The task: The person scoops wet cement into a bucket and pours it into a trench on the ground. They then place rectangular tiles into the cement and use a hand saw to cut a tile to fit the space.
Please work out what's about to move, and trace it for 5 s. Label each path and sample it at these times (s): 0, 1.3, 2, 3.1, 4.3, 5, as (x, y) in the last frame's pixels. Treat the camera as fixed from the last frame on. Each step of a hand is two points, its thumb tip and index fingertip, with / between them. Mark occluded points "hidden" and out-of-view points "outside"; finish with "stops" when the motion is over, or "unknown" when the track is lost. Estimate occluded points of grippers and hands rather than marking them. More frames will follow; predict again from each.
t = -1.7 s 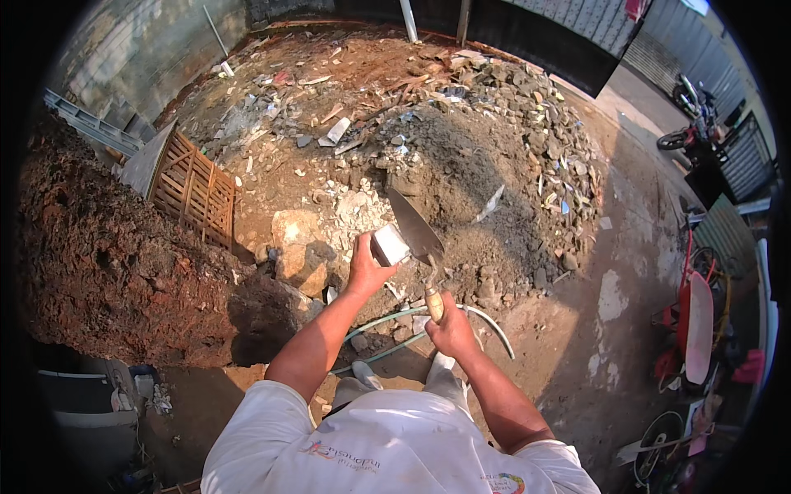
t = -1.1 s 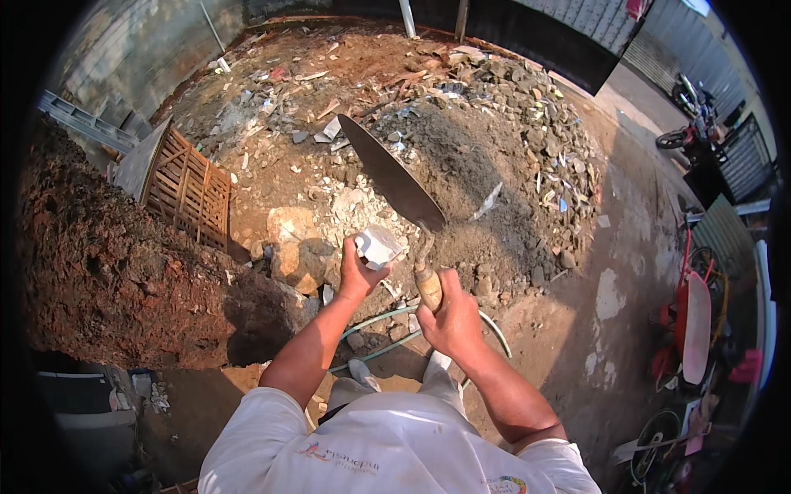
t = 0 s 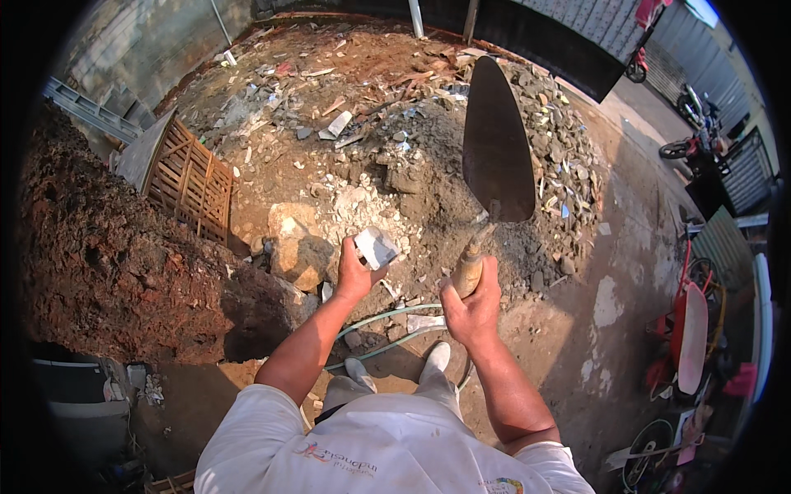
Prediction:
metal trowel with wooden handle: (498, 173) (424, 315) (400, 265) (407, 238) (491, 234) (416, 219)
light grey rectangular block tile: (376, 248) (360, 268) (362, 274) (339, 263) (374, 274) (370, 282)
left hand: (387, 265)/(363, 239) (341, 237)/(351, 242) (340, 239)/(339, 241) (338, 281)/(325, 241) (380, 292)/(357, 262) (377, 301)/(354, 271)
right hand: (449, 283)/(468, 263) (448, 371)/(456, 356) (428, 335)/(436, 317) (412, 336)/(427, 314) (425, 338)/(448, 316) (410, 336)/(425, 313)

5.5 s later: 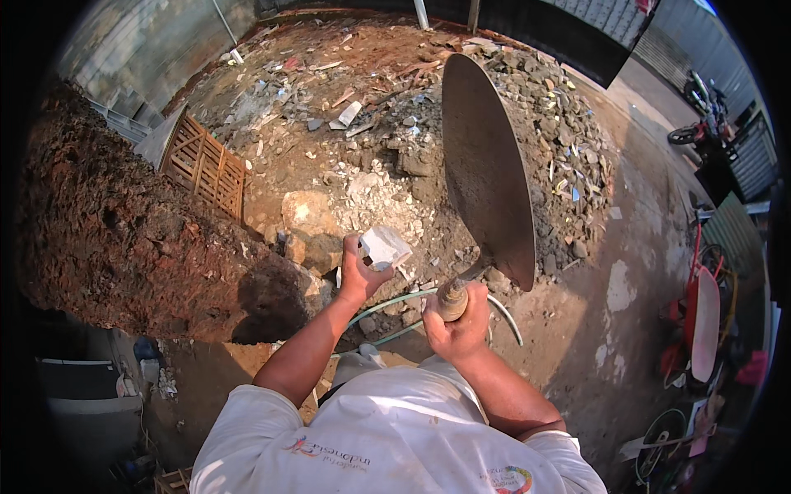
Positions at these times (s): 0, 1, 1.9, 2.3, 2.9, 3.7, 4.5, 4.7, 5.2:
metal trowel with wooden handle: (492, 204) (504, 167) (503, 225) (497, 204) (412, 225) (437, 177) (417, 199) (411, 222) (400, 212)
left hand: (394, 267)/(367, 238) (379, 266)/(355, 234) (377, 252)/(354, 228) (377, 248)/(356, 227) (376, 235)/(362, 223) (360, 248)/(349, 218) (370, 252)/(358, 224) stops
right hand: (427, 304)/(452, 281) (426, 285)/(441, 263) (425, 299)/(436, 282) (428, 287)/(440, 269) (427, 305)/(433, 290) (429, 288)/(443, 267) (426, 298)/(436, 280) (420, 306)/(427, 286) (416, 300)/(424, 279)

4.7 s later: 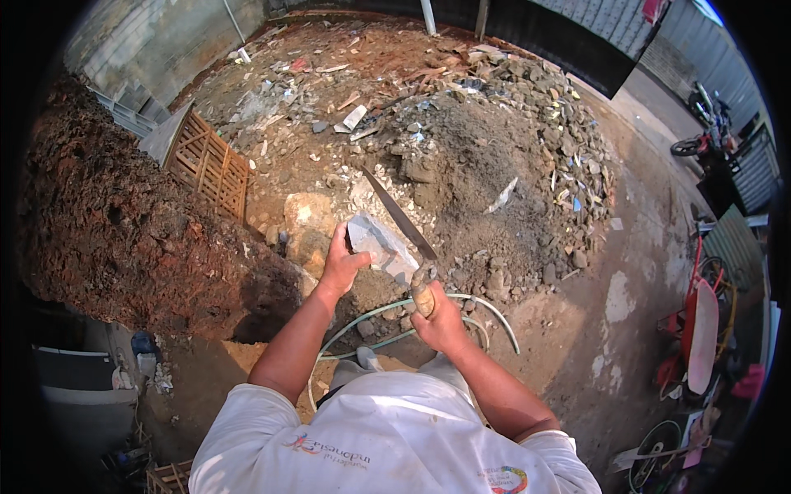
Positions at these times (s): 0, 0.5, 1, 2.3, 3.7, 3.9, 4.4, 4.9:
metal trowel with wooden handle: (409, 230) (398, 220) (446, 195) (416, 220) (424, 228) (406, 221) (442, 203) (431, 224)
left hand: (371, 254)/(362, 224) (372, 257)/(361, 228) (373, 266)/(361, 236) (381, 259)/(370, 229) (396, 274)/(375, 238) (398, 264)/(377, 232) (394, 265)/(371, 232) (402, 265)/(382, 232)
right hand: (415, 312)/(423, 293) (412, 306)/(421, 286) (412, 297)/(423, 276) (420, 312)/(430, 293) (418, 311)/(429, 293) (416, 309)/(428, 288) (419, 300)/(433, 278) (424, 303)/(437, 284)

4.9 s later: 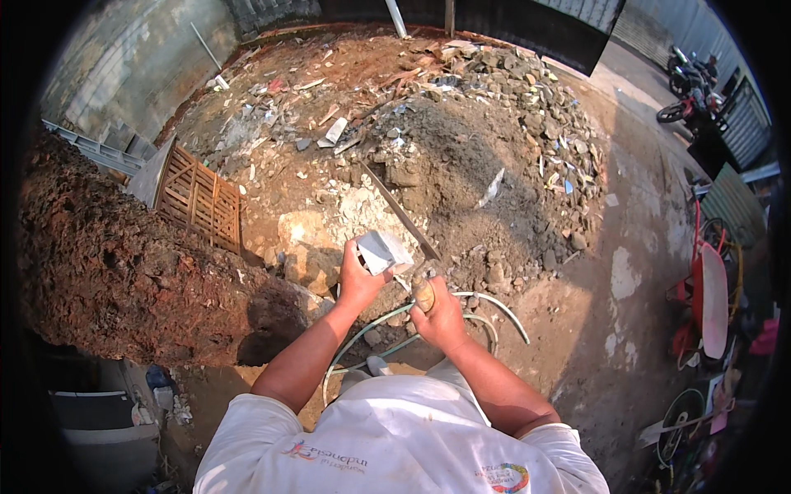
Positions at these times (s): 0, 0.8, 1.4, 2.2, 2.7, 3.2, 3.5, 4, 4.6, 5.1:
metal trowel with wooden handle: (412, 228) (400, 244) (420, 260) (408, 256) (442, 278) (453, 215) (454, 204) (456, 216) (406, 217) (489, 193)
light grey rectangular block tile: (383, 252) (384, 254) (381, 251) (375, 258) (379, 256) (400, 268) (411, 274) (382, 264) (374, 232) (370, 236)
left hand: (391, 272)/(367, 243) (390, 270)/(368, 243) (384, 266)/(360, 237) (367, 258)/(356, 230) (364, 256)/(351, 233) (402, 302)/(388, 271) (391, 331)/(390, 271) (383, 280)/(371, 240) (381, 248)/(358, 213) (376, 255)/(354, 219)
right hand: (415, 307)/(425, 287) (427, 316)/(433, 298) (421, 318)/(432, 297) (433, 323)/(442, 308) (428, 324)/(439, 306) (420, 284)/(420, 269) (428, 292)/(421, 266) (439, 303)/(449, 286) (423, 298)/(432, 276) (427, 295)/(439, 276)

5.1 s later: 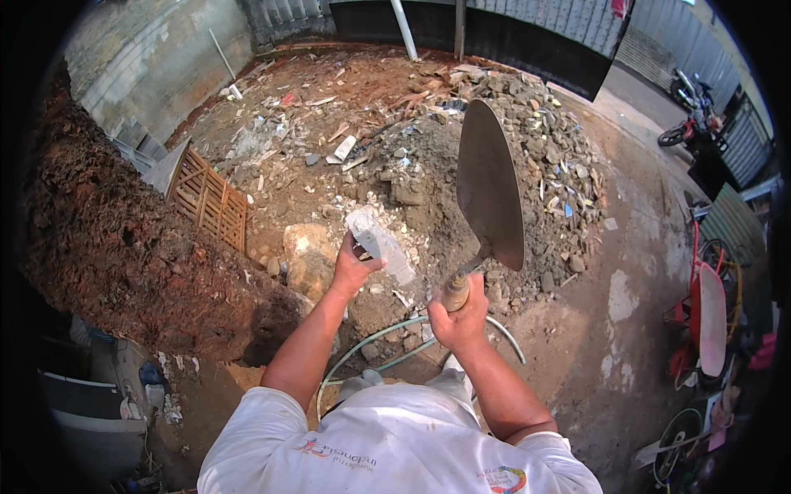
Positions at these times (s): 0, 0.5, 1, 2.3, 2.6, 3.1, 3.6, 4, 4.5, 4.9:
metal trowel with wooden handle: (492, 207) (398, 225) (412, 196) (407, 212) (400, 240) (421, 215) (404, 268) (389, 331) (342, 403) (317, 441)
light grey rectangular block tile: (379, 245) (377, 235) (358, 246) (351, 244) (362, 241) (380, 241) (373, 277) (324, 410) outside outside
left hand: (384, 262)/(366, 228) (383, 257)/(366, 220) (367, 266)/(347, 230) (357, 258)/(342, 224) (366, 260)/(350, 221) (387, 262)/(362, 224) (385, 294)/(349, 261) (343, 423)/(291, 408) outside outside
right hand: (430, 300)/(442, 283) (414, 306)/(423, 285) (411, 300)/(423, 281) (411, 305)/(422, 285) (420, 307)/(428, 288) (439, 301)/(445, 275) (452, 329)/(451, 308) (439, 362)/(432, 353) (417, 391)/(417, 382) (339, 430)/(339, 419)

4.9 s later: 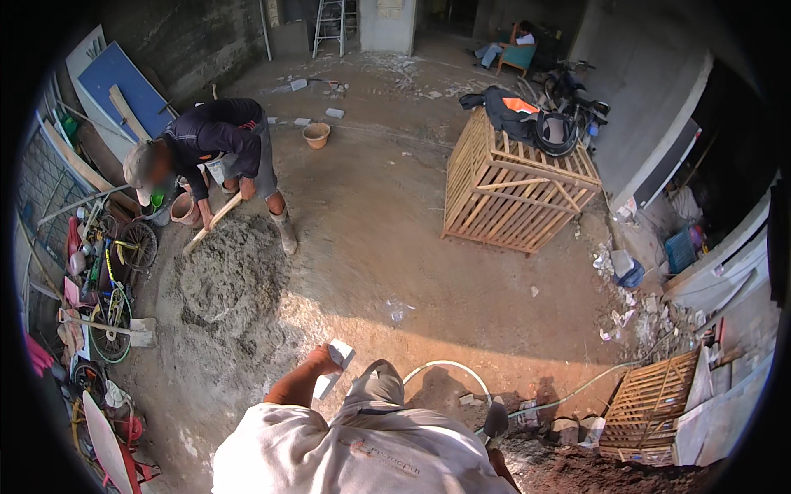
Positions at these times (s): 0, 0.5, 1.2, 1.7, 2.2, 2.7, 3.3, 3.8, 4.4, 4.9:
metal trowel with wooden handle: (496, 422) (462, 318) (423, 187) (404, 136) (387, 109) (372, 90) (356, 68) (333, 92) (339, 101) (338, 101)
light grey rectangular block tile: (332, 367) (321, 302) (322, 207) (320, 163) (335, 108) (321, 103) (329, 96) (334, 114) (322, 129) (322, 128)
left hand: (341, 375)/(325, 350) (329, 306)/(310, 290) (325, 217)/(315, 207) (321, 168)/(318, 159) (333, 113)/(333, 104) (322, 105)/(318, 101) (333, 94)/(337, 90) (338, 111)/(340, 109) (332, 126)/(331, 122) (330, 127)/(320, 128)
right hand: (480, 450)/(483, 455) (467, 342)/(470, 346) (433, 205)/(437, 204) (412, 146)/(418, 146) (395, 113)/(396, 117) (385, 86)/(385, 92) (367, 62)/(368, 64) (345, 87)/(346, 87) stops

